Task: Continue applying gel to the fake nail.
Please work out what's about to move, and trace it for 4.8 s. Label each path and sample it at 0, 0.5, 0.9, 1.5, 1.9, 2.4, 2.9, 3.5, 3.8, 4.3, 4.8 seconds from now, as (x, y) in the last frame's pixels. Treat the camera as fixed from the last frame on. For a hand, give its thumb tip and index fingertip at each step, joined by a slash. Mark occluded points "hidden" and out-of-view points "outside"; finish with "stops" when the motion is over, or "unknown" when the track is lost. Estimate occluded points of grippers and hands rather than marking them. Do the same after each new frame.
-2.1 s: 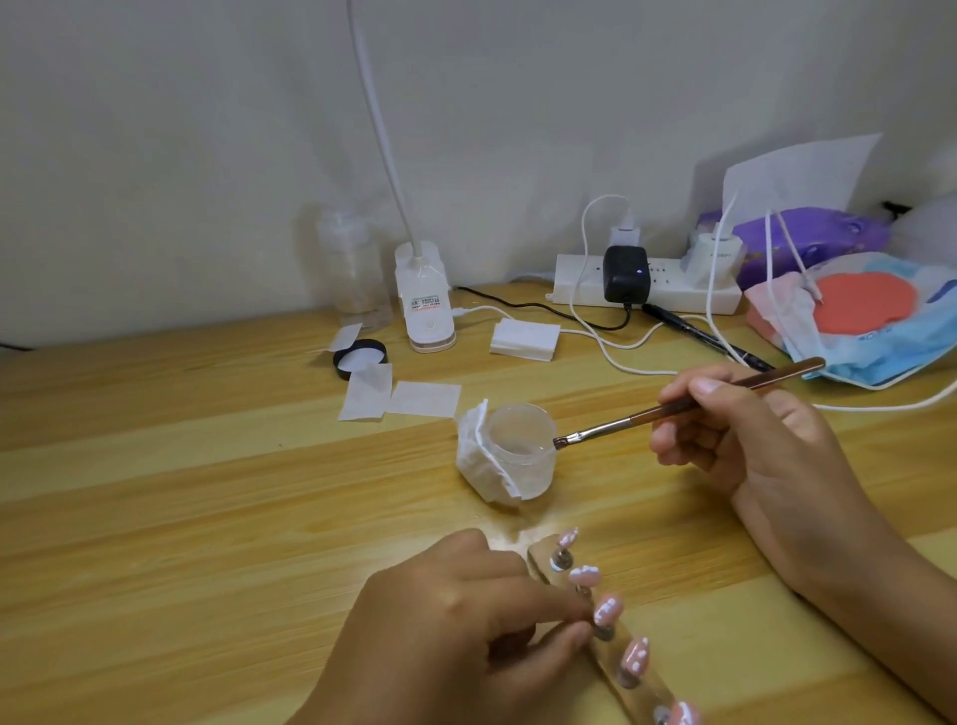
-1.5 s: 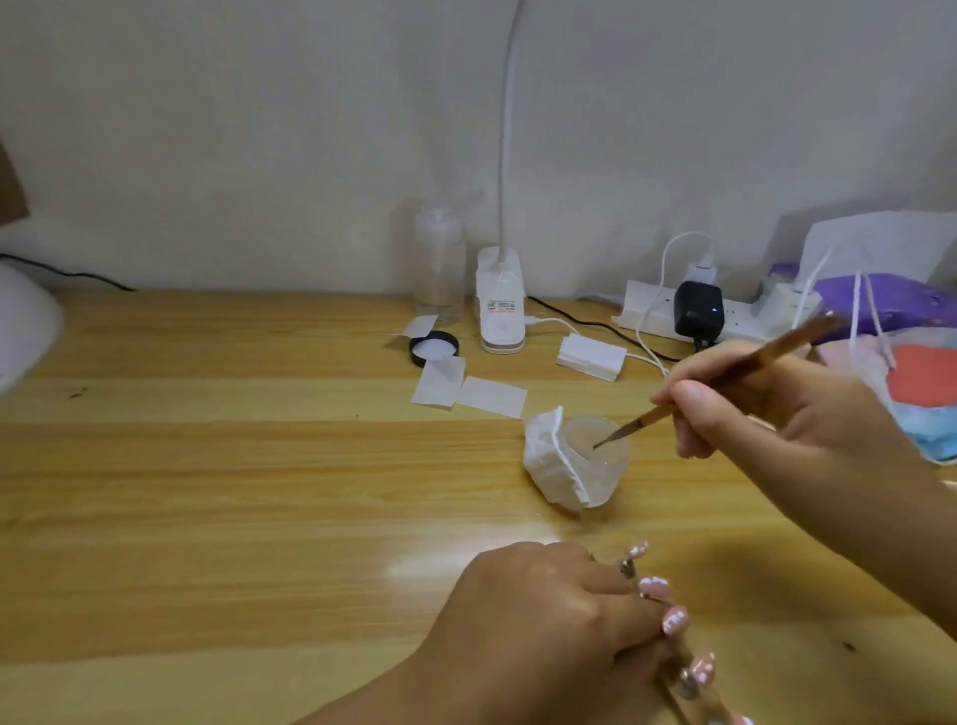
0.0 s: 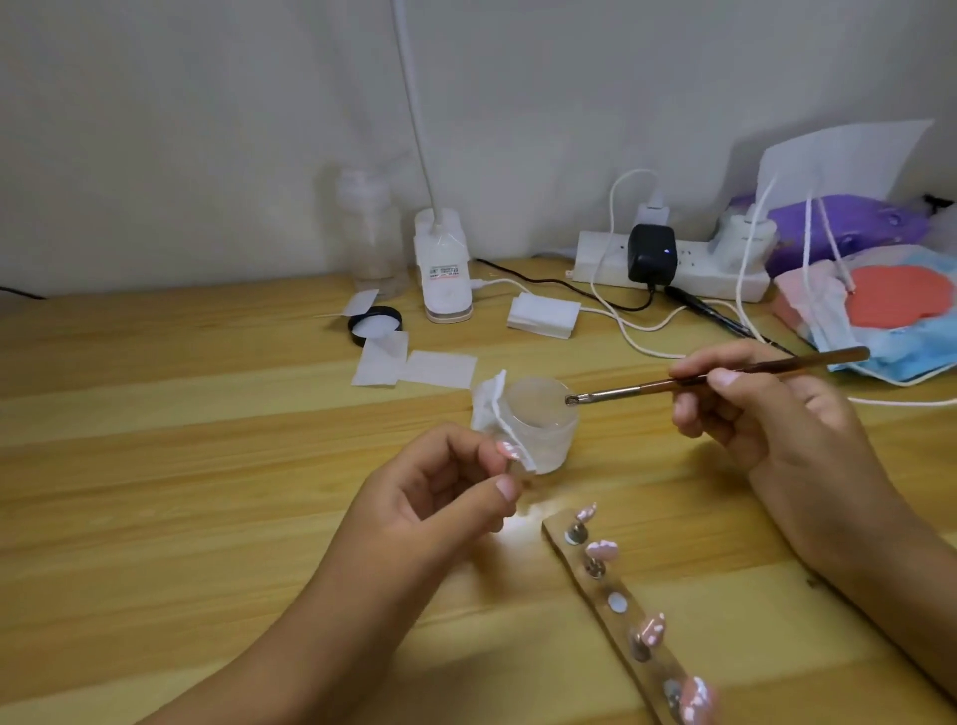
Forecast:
brown-handled nail brush: (715, 377) (735, 384) (731, 383) (744, 411) (723, 379) (686, 417) (695, 403) (693, 407) (687, 404) (677, 421) (671, 423)
pink fake nail on metal holder: (508, 453) (514, 458) (516, 457) (513, 456) (533, 470) (551, 491) (548, 482) (550, 490) (540, 484) (530, 482) (529, 482)
left hand: (519, 501)/(513, 484) (525, 500)/(526, 480) (526, 500)/(530, 477) (523, 505)/(529, 476) (544, 501)/(553, 477) (547, 519)/(550, 501) (541, 515)/(546, 499) (546, 520)/(547, 505) (545, 519)/(541, 510) stops
right hand: (708, 378)/(669, 376) (725, 403)/(689, 395) (720, 396)/(683, 395) (733, 433)/(726, 449) (732, 370)/(710, 379) (700, 408)/(677, 416) (701, 400)/(679, 407) (699, 403)/(678, 413) (694, 400)/(669, 405) (684, 418)/(648, 417) (679, 424)/(647, 422)

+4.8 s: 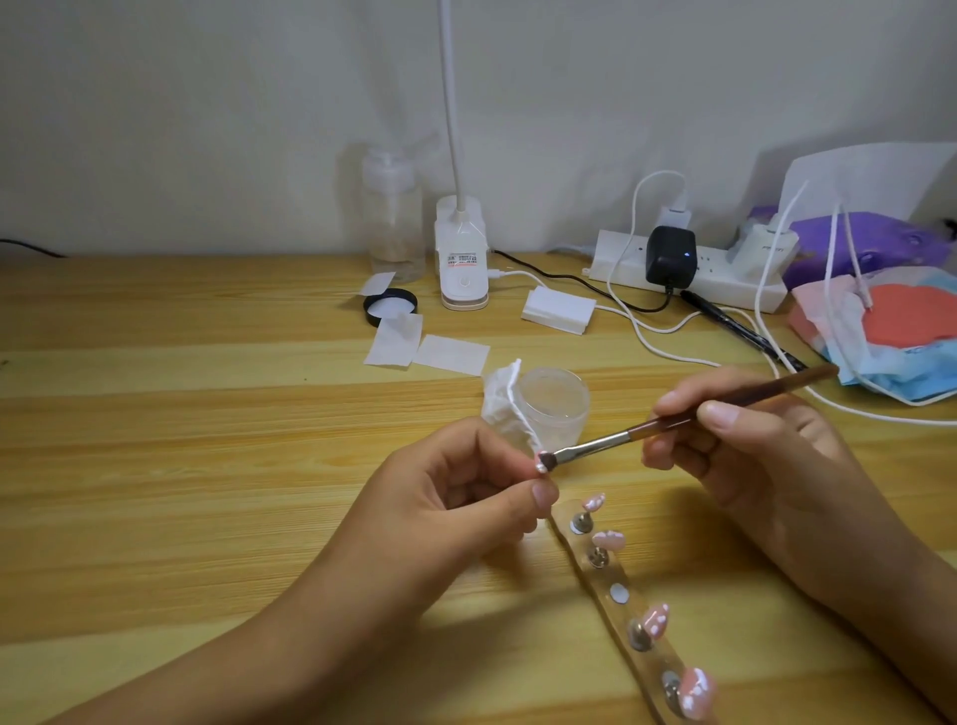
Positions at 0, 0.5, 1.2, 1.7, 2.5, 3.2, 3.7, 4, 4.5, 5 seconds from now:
brown-handled nail brush: (688, 417) (700, 419) (703, 403) (693, 418) (718, 379) (728, 375) (725, 377) (753, 372) (579, 330) (745, 363)
pink fake nail on metal holder: (543, 465) (555, 475) (559, 479) (551, 467) (521, 446) (627, 575) stops
pink fake nail on metal holder: (652, 623) (652, 623) (652, 623) (652, 623) (652, 623) (652, 623) (661, 619) (658, 621) (604, 532) (545, 436)
left hand: (562, 504)/(552, 492) (554, 499)/(555, 488) (557, 506)/(547, 498) (556, 503)/(550, 497) (545, 473)/(531, 458) (639, 578)/(612, 581) (657, 619)/(644, 613) (663, 619)/(650, 628) (641, 612)/(670, 627) (545, 499)/(532, 479)
right hand: (695, 420)/(665, 415) (714, 409)/(679, 411) (709, 394)/(682, 400) (708, 416)/(670, 416) (724, 377)/(696, 377) (732, 367)/(706, 363) (734, 369)/(696, 361) (740, 372)/(695, 361) (546, 344)/(541, 361) (693, 370)/(689, 359)

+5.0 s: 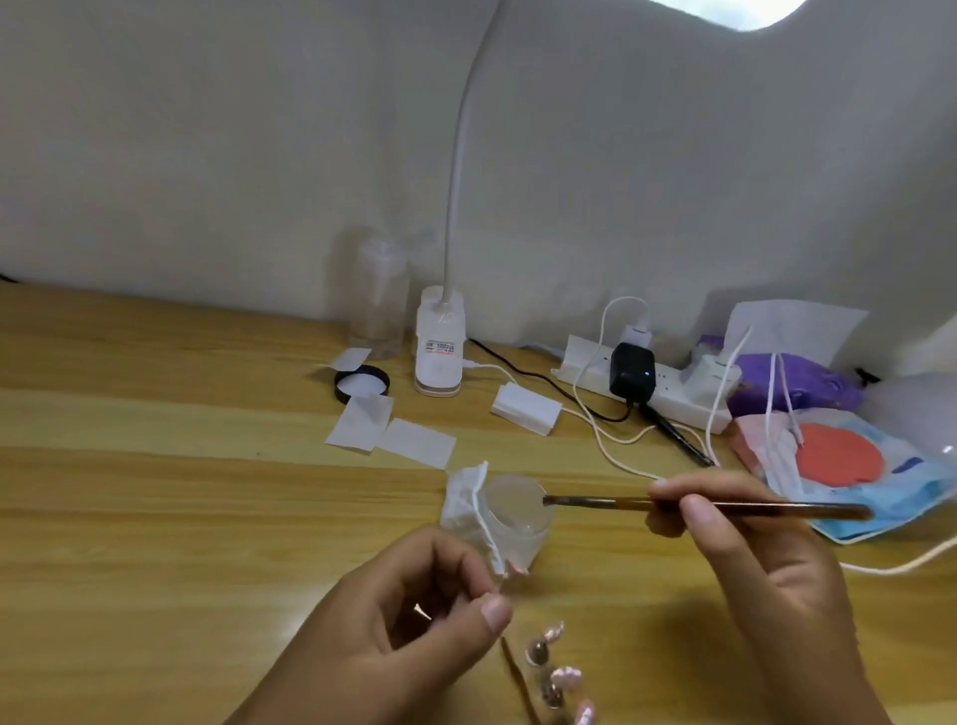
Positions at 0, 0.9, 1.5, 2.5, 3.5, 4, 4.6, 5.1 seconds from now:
brown-handled nail brush: (703, 507) (710, 513) (710, 534) (652, 550) (656, 553) (653, 556) (648, 547) (655, 560)
pink fake nail on metal holder: (513, 568) (501, 561) (493, 557) (527, 622) (529, 630) (524, 613) (514, 605) (524, 612)
left hand: (508, 645)/(493, 611) (492, 614)/(496, 610) (489, 613)/(499, 599) (520, 661)/(521, 637) (524, 670)/(521, 644) (516, 648)/(524, 637) (514, 649)/(518, 636) (517, 648)/(522, 627)
right hand: (655, 505)/(652, 496) (695, 511)/(667, 493) (707, 540)/(671, 533) (661, 541)/(638, 550) (660, 539)/(640, 559) (660, 557)/(633, 555) (653, 538)/(627, 546) (656, 549)/(635, 560)

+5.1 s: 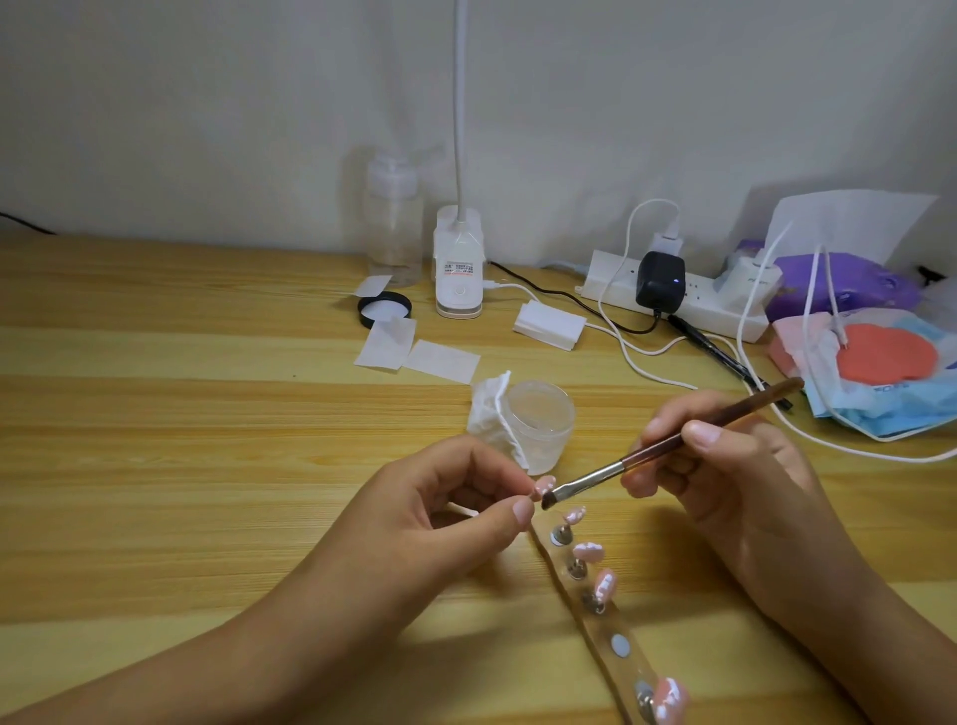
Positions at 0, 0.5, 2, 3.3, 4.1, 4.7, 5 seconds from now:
brown-handled nail brush: (673, 442) (677, 441) (685, 423) (717, 402) (718, 399) (712, 314) (566, 325)
pink fake nail on metal holder: (543, 487) (546, 494) (544, 491) (647, 629) (628, 630) stops
large pink fake nail on metal holder: (667, 700) (667, 700) (667, 700) (667, 700) (672, 702) (674, 676) (504, 427)
left hand: (536, 517)/(542, 504) (541, 525)/(541, 513) (540, 522)/(542, 507) (623, 647)/(630, 654) (652, 671)/(645, 682) (647, 675)/(686, 670) (509, 463)/(495, 462)
right hand: (675, 434)/(652, 442) (680, 433)/(657, 441) (692, 412)/(665, 425) (720, 387)/(704, 397) (719, 383)/(706, 396) (665, 319)/(634, 322) (522, 340)/(523, 352)

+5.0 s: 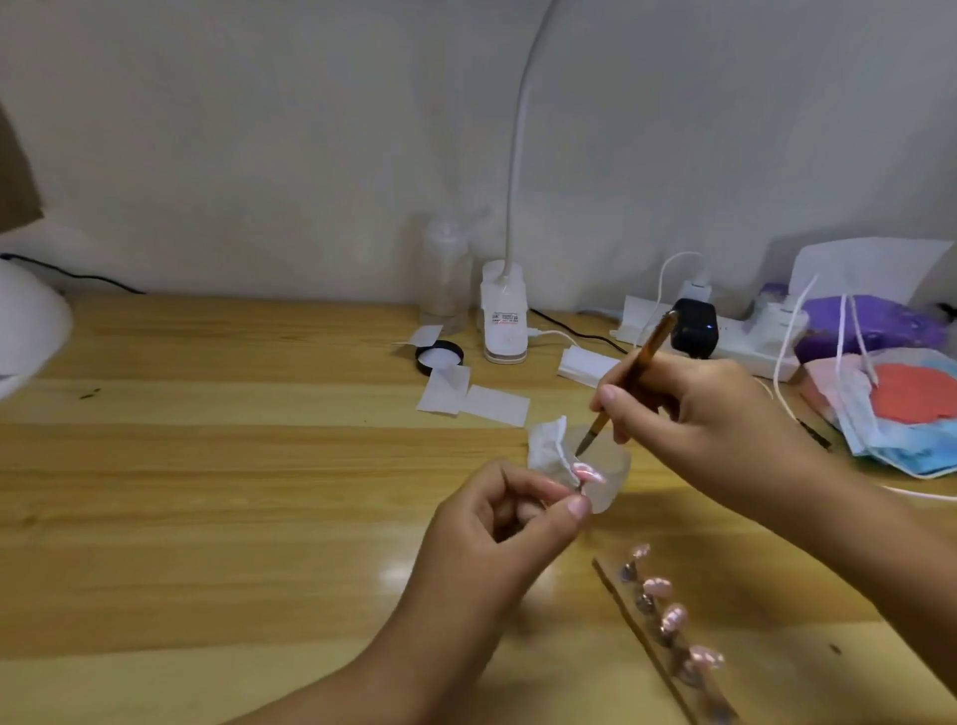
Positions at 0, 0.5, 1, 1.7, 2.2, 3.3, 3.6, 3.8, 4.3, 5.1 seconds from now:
brown-handled nail brush: (628, 381) (685, 407) (772, 445) (771, 458) (784, 460) (741, 486) (766, 479) (766, 454) (742, 491) (744, 482)
large pink fake nail on metal holder: (586, 475) (539, 472) (554, 485) (569, 490) (585, 492) (621, 541) (622, 534) (628, 531) (631, 559) (636, 563)
left hand: (591, 507)/(577, 505) (544, 506)/(540, 516) (555, 519)/(553, 518) (574, 529)/(575, 525) (591, 531)/(586, 523) (614, 564)/(624, 561) (617, 552)/(624, 552) (637, 560)/(636, 548) (619, 572)/(631, 570) (633, 583)/(635, 573)
right hand: (590, 394)/(588, 404) (669, 418)/(634, 416) (770, 445)/(725, 433) (758, 461)/(723, 443) (771, 467)/(741, 461) (734, 474)/(724, 486) (756, 472)/(722, 473) (757, 449)/(749, 453) (726, 485)/(726, 498) (765, 454)/(727, 481)

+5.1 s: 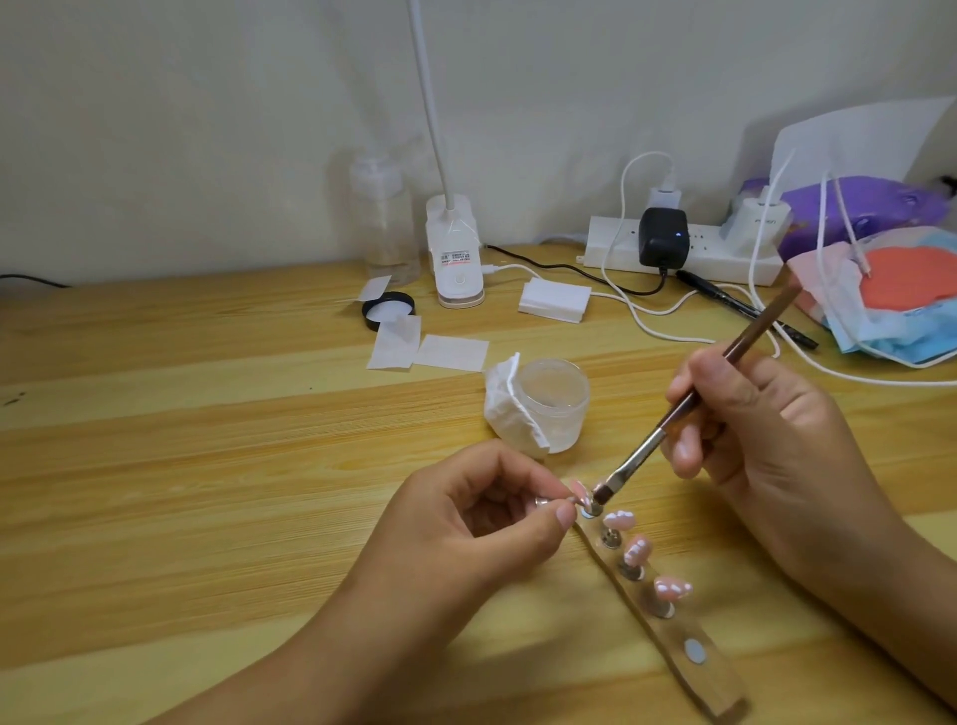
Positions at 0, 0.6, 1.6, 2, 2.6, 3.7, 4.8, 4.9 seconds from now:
brown-handled nail brush: (697, 393) (698, 388) (674, 400) (678, 399) (699, 399) (721, 388) (746, 287) (673, 288)
large pink fake nail on metal holder: (582, 498) (585, 509) (584, 514) (582, 510) (574, 474) (554, 456) stops
left hand: (582, 520)/(584, 509) (591, 538)/(584, 530) (593, 540)/(588, 534) (586, 536)/(581, 526) (572, 500)/(576, 502) (556, 486)/(562, 487) (562, 488)/(565, 469) (561, 489)/(565, 470)
right hand: (716, 357)/(680, 394) (706, 364)/(674, 394) (677, 369)/(653, 403) (681, 372)/(655, 403) (690, 390)/(681, 403) (703, 380)/(693, 389) (709, 303)/(652, 306) (630, 296)/(603, 326)

